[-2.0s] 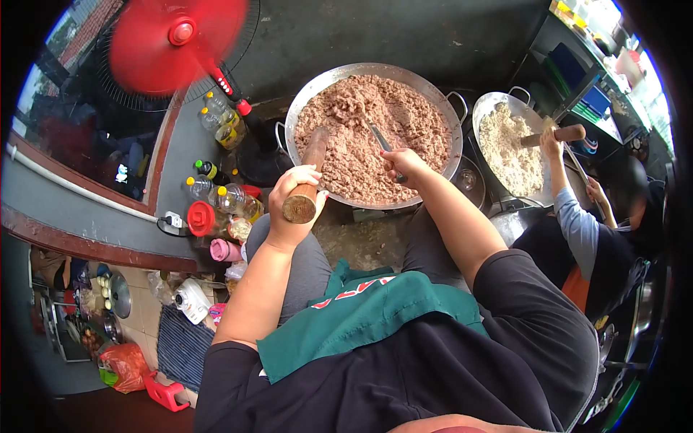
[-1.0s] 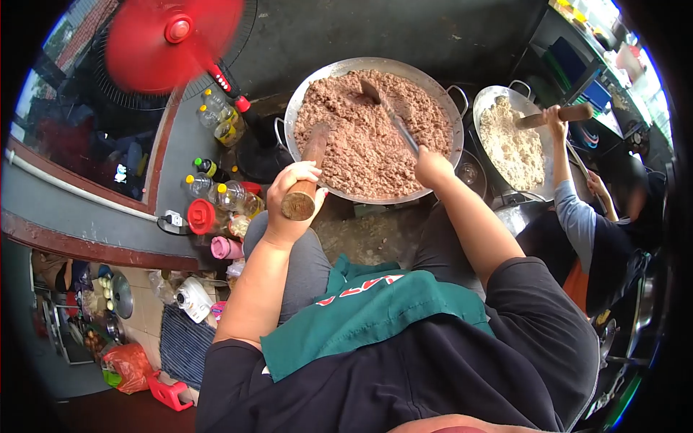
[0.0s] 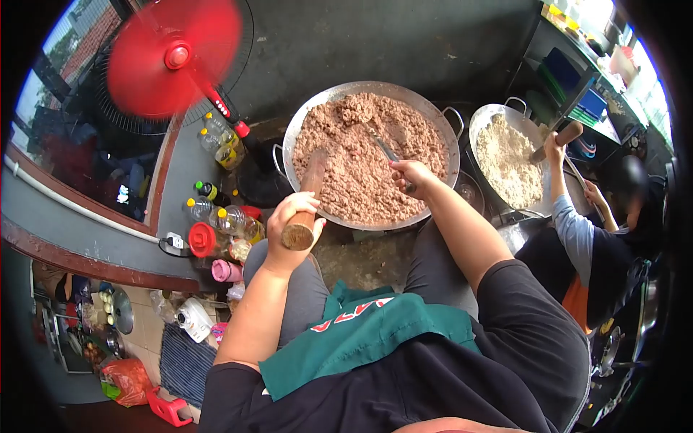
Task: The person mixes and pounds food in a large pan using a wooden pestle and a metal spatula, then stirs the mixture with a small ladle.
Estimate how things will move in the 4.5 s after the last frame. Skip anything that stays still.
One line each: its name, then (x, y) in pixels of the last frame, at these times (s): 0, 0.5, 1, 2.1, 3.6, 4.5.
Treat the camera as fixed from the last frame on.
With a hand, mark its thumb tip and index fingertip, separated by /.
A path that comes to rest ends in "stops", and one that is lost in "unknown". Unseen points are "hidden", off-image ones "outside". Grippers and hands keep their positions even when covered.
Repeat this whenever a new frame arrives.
wooden pestle: (307, 195) (308, 194) (308, 193) (316, 192) (324, 195) (341, 215)
long metal spatula: (384, 148) (390, 123) (401, 148) (416, 137) (446, 161) (355, 187)
right hand: (390, 164)/(394, 166) (392, 158)/(399, 152) (415, 195)/(422, 182) (424, 167)/(425, 171) (454, 193)/(455, 195) (387, 243)/(387, 215)

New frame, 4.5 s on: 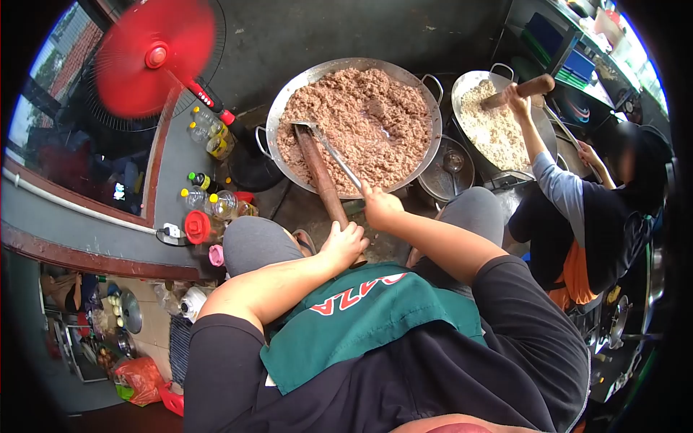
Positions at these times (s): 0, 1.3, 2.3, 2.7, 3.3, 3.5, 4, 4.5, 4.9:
long metal spatula: (336, 158) (336, 174) stops
small metal ladle: (453, 173) (453, 173) (368, 119) (363, 118) (378, 113) stops
left hand: (358, 248)/(359, 243) (274, 282)/(263, 258) (301, 310)/(300, 301) (300, 302)/(301, 291) (306, 299)/(306, 286) (304, 299)/(304, 287) stops
right hand: (370, 208)/(367, 181) (477, 197)/(478, 194) (415, 102)/(411, 108) (401, 99)/(397, 105) (409, 99)/(406, 105) stops

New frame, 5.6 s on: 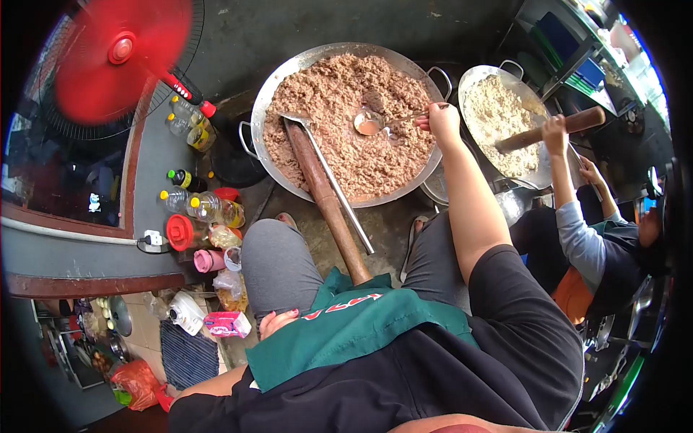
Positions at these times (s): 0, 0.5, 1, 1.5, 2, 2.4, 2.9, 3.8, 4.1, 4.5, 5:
small metal ladle: (388, 121) (392, 128) (391, 129) (392, 129) (395, 129) (411, 133) (486, 169) (482, 147) (404, 127) (383, 124) (381, 125)
left hand: (298, 326)/(297, 318) (301, 332)/(299, 322) (301, 333)/(300, 325) (301, 332)/(301, 325) (301, 335)/(300, 327) (302, 341)/(298, 331) (311, 341)/(307, 329) (306, 316)/(303, 305) (303, 311)/(301, 300) (298, 312)/(295, 303) (292, 316)/(290, 308)
right hand: (432, 104)/(426, 107) (438, 116)/(430, 119) (436, 118)/(430, 120) (436, 118)/(430, 122) (432, 123)/(425, 122) (466, 127)/(457, 126) (534, 168)/(525, 167) (512, 169)/(505, 163) (447, 130)/(440, 129) (418, 118)/(415, 118) (415, 117)/(413, 119)

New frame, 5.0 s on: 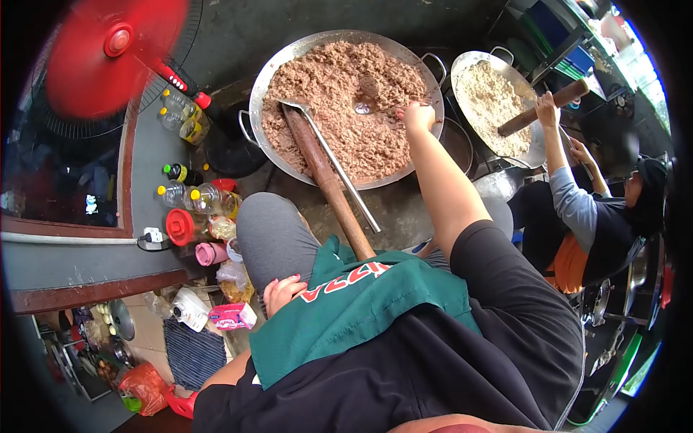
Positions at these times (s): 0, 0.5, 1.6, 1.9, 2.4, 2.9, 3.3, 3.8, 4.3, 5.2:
small metal ladle: (380, 109) (380, 111) (460, 125) (481, 151) (474, 148) (355, 92) (330, 92) (331, 97) (333, 98) (391, 106)
left hand: (308, 299)/(306, 291) (309, 298)/(303, 290) (317, 304)/(313, 292) (322, 302)/(317, 290) (320, 304)/(315, 292) (311, 301)/(308, 291) (302, 300)/(299, 295) (300, 299)/(294, 291) (299, 298)/(296, 288) (307, 307)/(302, 298)
right hand: (413, 101)/(411, 103) (412, 104)/(410, 108) (509, 133)/(502, 130) (506, 151)/(502, 148) (479, 151)/(477, 149) (396, 82)/(388, 83) (356, 76)/(353, 79) (361, 82)/(359, 85) (365, 86)/(362, 87) (442, 95)/(435, 96)

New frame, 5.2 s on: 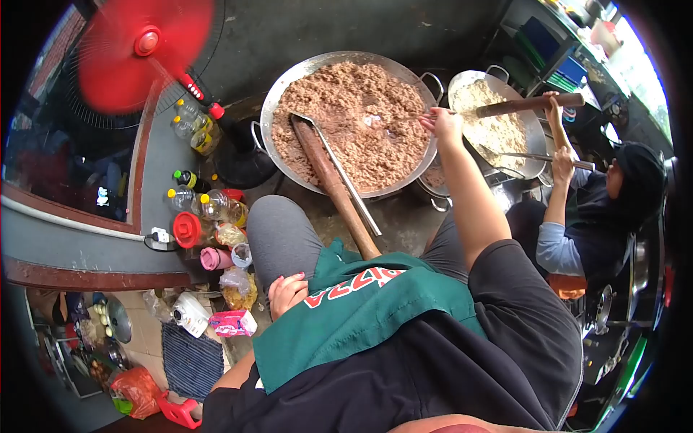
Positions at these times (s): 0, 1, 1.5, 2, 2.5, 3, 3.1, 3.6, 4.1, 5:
small metal ladle: (391, 119) (450, 158) (433, 120) (382, 119) (379, 118) (355, 106) (346, 109) (345, 112) (346, 114) (351, 116)
right hand: (437, 108)/(431, 109) (455, 162)/(454, 160) (471, 127)/(465, 125) (419, 116)/(416, 113) (414, 115)/(412, 115) (390, 96)/(384, 97) (378, 96)/(373, 97) (372, 100)/(369, 103) (375, 103)/(373, 105) (390, 105)/(384, 104)

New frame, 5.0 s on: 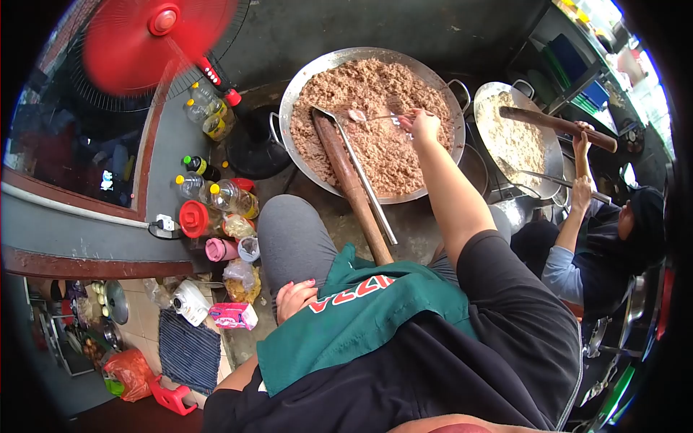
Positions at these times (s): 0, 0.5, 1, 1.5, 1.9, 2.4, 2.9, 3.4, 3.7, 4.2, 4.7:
small metal ladle: (377, 118) (476, 142) (485, 180) (497, 155) (422, 125) (408, 126) (404, 125) (415, 139) (413, 146) (414, 151) (414, 153)
left hand: (319, 305)/(316, 298) (329, 308)/(325, 297) (334, 306)/(332, 298) (332, 308)/(329, 298) (331, 309)/(328, 298) (322, 305)/(319, 298) (320, 303)/(317, 297) (315, 313)/(313, 304) (319, 317)/(315, 308) (323, 324)/(319, 315) (324, 325)/(319, 315)
right hand: (418, 111)/(413, 109) (523, 146)/(516, 144) (503, 171)/(500, 171) (508, 163)/(506, 161) (463, 124)/(458, 122) (443, 124)/(439, 123) (438, 118)/(435, 119) (458, 139)/(454, 139) (442, 153)/(441, 154) (442, 157)/(441, 156) (442, 160)/(442, 158)

